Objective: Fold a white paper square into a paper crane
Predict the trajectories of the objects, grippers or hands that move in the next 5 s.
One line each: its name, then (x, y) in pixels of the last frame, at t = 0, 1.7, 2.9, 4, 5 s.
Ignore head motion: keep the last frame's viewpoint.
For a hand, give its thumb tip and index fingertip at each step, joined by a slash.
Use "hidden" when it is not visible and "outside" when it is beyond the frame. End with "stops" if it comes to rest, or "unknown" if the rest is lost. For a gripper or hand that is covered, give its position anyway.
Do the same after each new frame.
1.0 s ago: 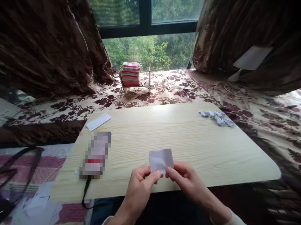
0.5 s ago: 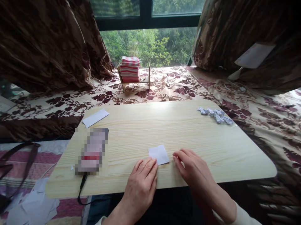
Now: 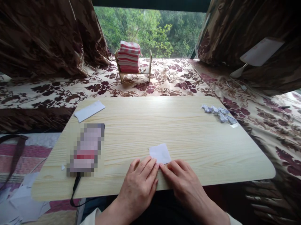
small white paper square: (160, 154) (159, 157) (159, 160) (161, 162) (163, 161)
left hand: (157, 176)/(162, 165) (151, 172)/(156, 157) (151, 182)/(159, 171) (148, 180)/(158, 173) (161, 182)/(161, 157)

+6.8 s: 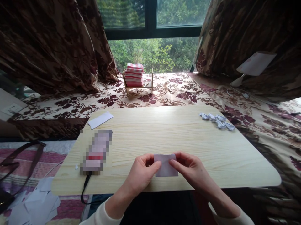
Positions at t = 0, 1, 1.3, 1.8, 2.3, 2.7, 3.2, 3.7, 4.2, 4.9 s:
small white paper square: (166, 166) (164, 172) (165, 172) (166, 170) (164, 169) stops
left hand: (164, 162)/(165, 164) (155, 176)/(162, 177) (154, 174)/(162, 175) (155, 171)/(161, 175) (156, 169)/(159, 175) (156, 168)/(158, 175) (155, 169)/(158, 175) stops
right hand: (169, 160)/(167, 162) (177, 176)/(169, 173) (177, 176)/(170, 175) (176, 176)/(172, 178) (173, 172)/(174, 178) (171, 169)/(176, 179) (170, 168)/(176, 177) (170, 166)/(175, 176) (170, 167)/(176, 178) (170, 170)/(175, 178)

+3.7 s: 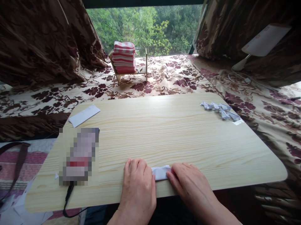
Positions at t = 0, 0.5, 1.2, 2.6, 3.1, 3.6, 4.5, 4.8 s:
left hand: (151, 175)/(154, 181) (150, 174)/(153, 178) (149, 175)/(152, 179) (146, 177)/(150, 178) (145, 185)/(152, 180) (153, 202)/(162, 193) (140, 198)/(151, 189) (144, 185)/(143, 167)

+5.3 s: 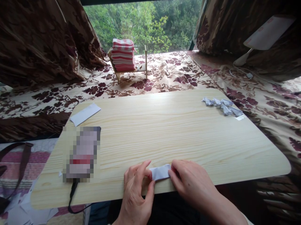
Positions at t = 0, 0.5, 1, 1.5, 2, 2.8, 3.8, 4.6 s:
left hand: (148, 179)/(150, 161) (149, 178)/(153, 166) (149, 180)/(157, 172) (155, 197)/(164, 181) (163, 200)/(164, 181) (154, 200)/(164, 180) (152, 193)/(161, 181) (150, 190)/(157, 183)
right hand: (172, 170)/(175, 178) (172, 169)/(175, 178) (173, 169)/(175, 179) (173, 169)/(176, 179) (172, 169)/(176, 179) (181, 193)/(166, 179) (181, 192)/(166, 178) (177, 190)/(163, 178)

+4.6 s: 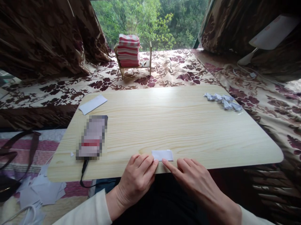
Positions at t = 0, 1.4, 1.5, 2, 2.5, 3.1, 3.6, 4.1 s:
small white paper square: (163, 156) (162, 153) (161, 152) (160, 153) (160, 153) (162, 152) (161, 151) (163, 165)
left hand: (153, 168)/(159, 163) (158, 175)/(160, 159) (162, 178)/(161, 157) (161, 171)/(160, 151) (161, 169)/(159, 149) (157, 170)/(155, 149) (160, 173)/(162, 157) (155, 172)/(164, 166)
right hand: (177, 170)/(165, 160) (180, 172)/(174, 157) (174, 172)/(169, 157) (169, 165)/(161, 150) (172, 165)/(161, 149) (179, 166)/(170, 148) (173, 168)/(163, 154) (172, 173)/(166, 160)

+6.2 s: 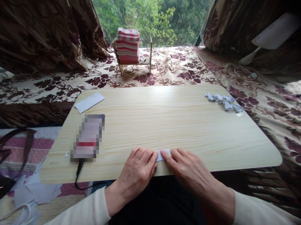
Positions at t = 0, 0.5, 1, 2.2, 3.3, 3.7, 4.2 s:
small white paper square: (161, 156) (160, 154) (158, 156) (162, 157) (148, 153) (159, 158) (163, 162)
left hand: (155, 162)/(158, 153) (155, 150)/(151, 153) (155, 156)/(153, 154) (89, 137)/(89, 133) (147, 149)/(147, 158) (158, 153)/(155, 163) (156, 155)/(155, 162)
right hand: (173, 163)/(162, 152) (168, 160)/(163, 155) (165, 156)/(168, 155) (167, 152)/(168, 159) (180, 142)/(181, 148) (160, 153)/(161, 161) (163, 156)/(166, 164)

